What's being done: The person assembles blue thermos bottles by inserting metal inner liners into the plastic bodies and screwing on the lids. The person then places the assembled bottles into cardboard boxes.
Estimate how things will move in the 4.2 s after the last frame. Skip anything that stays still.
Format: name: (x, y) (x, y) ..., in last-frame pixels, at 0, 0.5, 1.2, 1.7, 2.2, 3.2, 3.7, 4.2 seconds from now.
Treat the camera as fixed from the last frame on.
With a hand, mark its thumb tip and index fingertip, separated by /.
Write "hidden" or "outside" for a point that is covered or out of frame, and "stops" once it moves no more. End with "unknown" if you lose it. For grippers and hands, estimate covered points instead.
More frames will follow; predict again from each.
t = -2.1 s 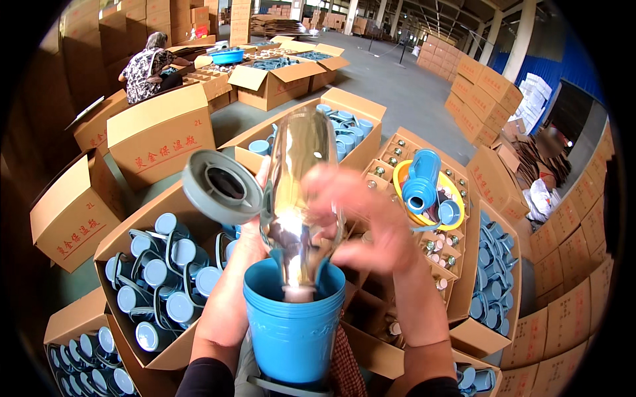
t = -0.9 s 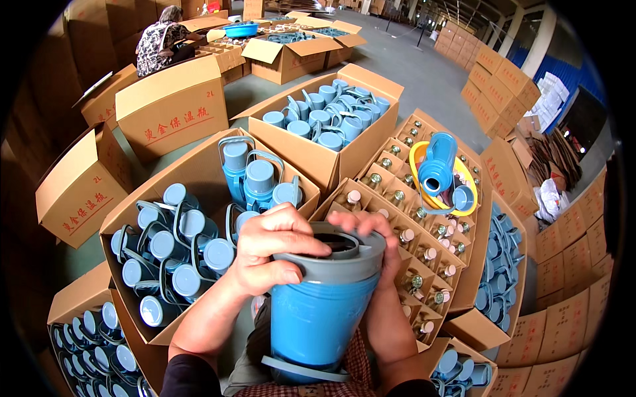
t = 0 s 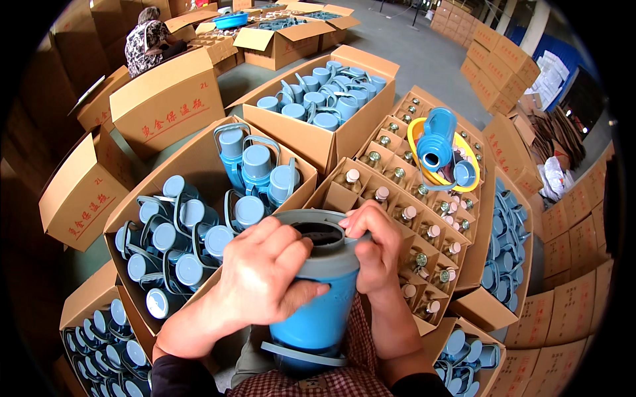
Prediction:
blue thermos body: (313, 313) (313, 305) (312, 296) (305, 304) (308, 325) (292, 289) (256, 237) (220, 175)
gray round screw lid: (316, 241) (340, 230) (340, 230) (355, 229) (334, 261) (282, 208) (209, 169) hidden
left hand: (314, 286)/(306, 247) (335, 256)/(326, 237) (340, 252)/(323, 235) (356, 254)/(356, 235) (304, 224)/(318, 219) (266, 294)/(271, 281) (260, 265)/(253, 252) (228, 202)/(237, 210)
right hand: (358, 247)/(358, 236) (375, 193)/(328, 190) (394, 198)/(327, 182) (372, 189)/(333, 190) (372, 249)/(346, 236) (364, 321)/(346, 297) (333, 328)/(339, 322) (225, 158)/(224, 145)

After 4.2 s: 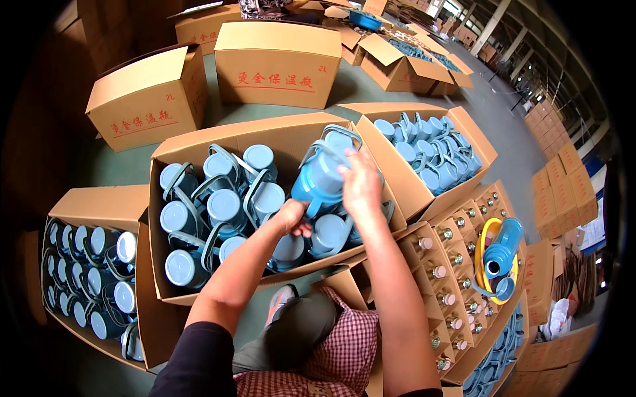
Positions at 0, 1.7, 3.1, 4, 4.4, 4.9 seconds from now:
blue thermos body: (323, 181) (310, 191) stops
blue thermos body: hidden (385, 157) (391, 369) (362, 322) stops
gray round screw lid: hidden hidden (422, 301) (400, 240) (396, 236) (397, 165)
silver inner liner: hidden hidden hidden (400, 356) (464, 351) (465, 232)
left hand: (307, 205)/(310, 217) (306, 205)/(313, 210) (405, 248)/(424, 247) (392, 221)/(396, 219) (391, 250)/(401, 257) (438, 185)/(457, 196)
right hand: (342, 170)/(347, 156) (424, 152)/(426, 158) (459, 330)/(441, 307) (393, 359)/(404, 348) (471, 346)/(490, 328) (488, 301)/(504, 255)

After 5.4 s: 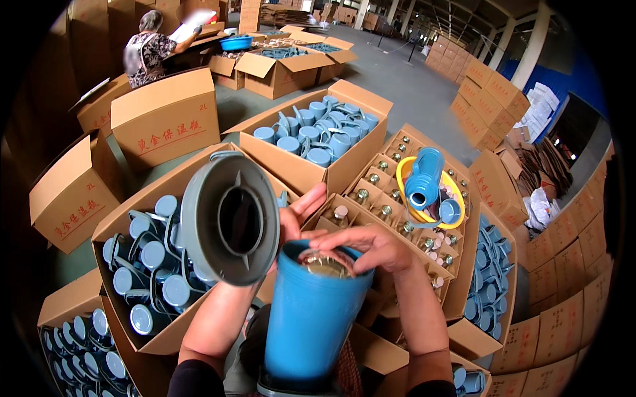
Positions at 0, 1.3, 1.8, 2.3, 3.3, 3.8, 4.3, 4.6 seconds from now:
blue thermos body: (313, 316) (306, 321) (295, 326) (286, 339) (300, 322) (300, 342) (302, 331) (320, 338)
gray round screw lid: (232, 218) (320, 258) (320, 259) (296, 269) (312, 268) (331, 271) (350, 274) (341, 296)
left hand: (288, 255)/(300, 236) (289, 263)/(306, 251) (316, 301)/(312, 259) (313, 310)/(300, 282) (303, 289)/(294, 273) (357, 296)/(335, 277) (338, 299)/(330, 285) (290, 258)/(302, 255)
right hand: (361, 269)/(329, 238) (358, 267)/(357, 259) (377, 250)/(336, 247) (355, 258)/(326, 266) (388, 245)/(328, 220) (396, 242)/(329, 224) (390, 245)/(320, 246) (419, 280)/(358, 273)

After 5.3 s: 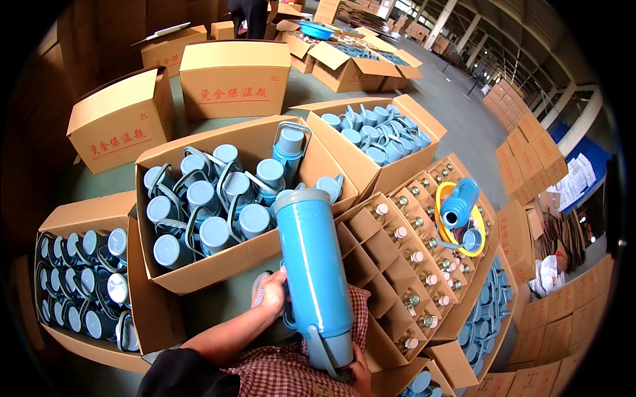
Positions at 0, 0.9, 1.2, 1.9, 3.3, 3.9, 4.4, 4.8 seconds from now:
blue thermos body: (315, 278) (304, 160) (301, 167) (311, 165) stops
blue thermos body: (288, 151) (288, 151) (291, 149) (274, 136) (327, 283) (331, 274) (332, 270) (343, 268)
gray round screw lid: hidden hidden hidden hidden (363, 230) (385, 210) stops
left hand: (281, 265)/(295, 272) (281, 160)/(280, 163) (287, 134)/(292, 119) (280, 111)/(275, 106) (338, 191)/(386, 180) (378, 218)/(382, 202) (372, 224)/(381, 204) (381, 221)/(382, 209)
right hand: (341, 365)/(343, 354) (314, 160)/(315, 156) (299, 186)/(299, 179) (297, 188)/(297, 178) (390, 235)/(378, 223) (411, 313)/(417, 308) (404, 314)/(413, 304) (405, 299)/(415, 299)

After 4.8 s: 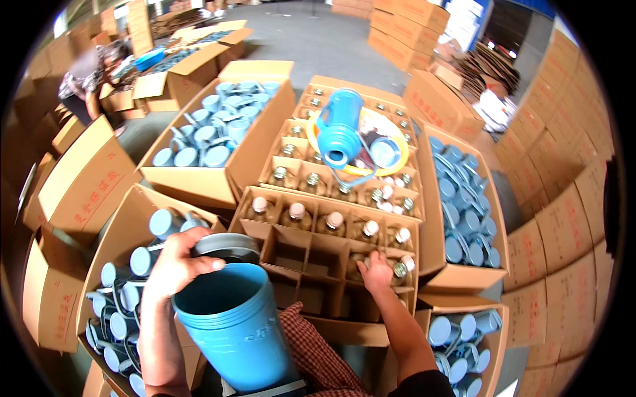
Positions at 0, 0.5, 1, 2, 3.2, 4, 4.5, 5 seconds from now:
blue thermos body: (237, 328) (254, 319) (254, 319) (235, 354) (191, 377) (191, 373) (204, 380) (211, 365)
gray round screw lid: (226, 248) (227, 234) (230, 227) (101, 285) (152, 298) (185, 320) (186, 316) (206, 302)
silver inner liner: (366, 266) (362, 266) (355, 247) (191, 326) (175, 335) hidden hidden hidden
left hand: (221, 265)/(216, 247) (217, 228)/(212, 229) (228, 235)/(246, 228) (116, 276)/(141, 270) (130, 335)/(145, 290) (195, 385)/(166, 324) (213, 356)/(181, 324) (185, 337)/(186, 324)
right hand: (360, 264)/(372, 256) (358, 274)/(367, 253) (365, 239)/(364, 186) (225, 310)/(185, 285) (247, 228)/(237, 233) (258, 339)/(238, 300) (211, 326)/(240, 303) (272, 253)/(234, 253)

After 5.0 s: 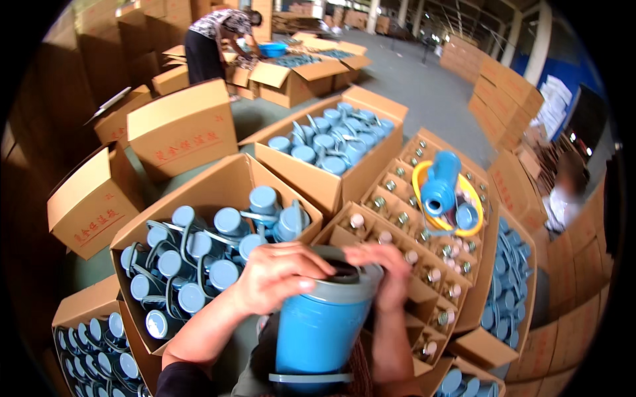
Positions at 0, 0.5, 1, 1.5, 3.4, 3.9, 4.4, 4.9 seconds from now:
blue thermos body: (320, 323) (320, 326) (321, 325) (329, 328) (314, 325) (313, 323) (271, 262) (246, 177)
gray round screw lid: (338, 270) (349, 270) (379, 274) (385, 286) (313, 249) (309, 247) (234, 193) hidden
left hand: (328, 288)/(325, 279) (336, 283)/(331, 271) (364, 285)/(359, 268) (369, 289)/(367, 276) (287, 347)/(288, 323) (284, 347)/(289, 324) (263, 295)/(258, 274) (242, 196)/(248, 196)
right hand: (402, 252)/(360, 245) (420, 260)/(372, 234) (426, 243)/(371, 235) (415, 260)/(370, 265) (358, 394)/(356, 373) (349, 347)/(352, 321) (339, 341)/(347, 336) (251, 181)/(251, 171)

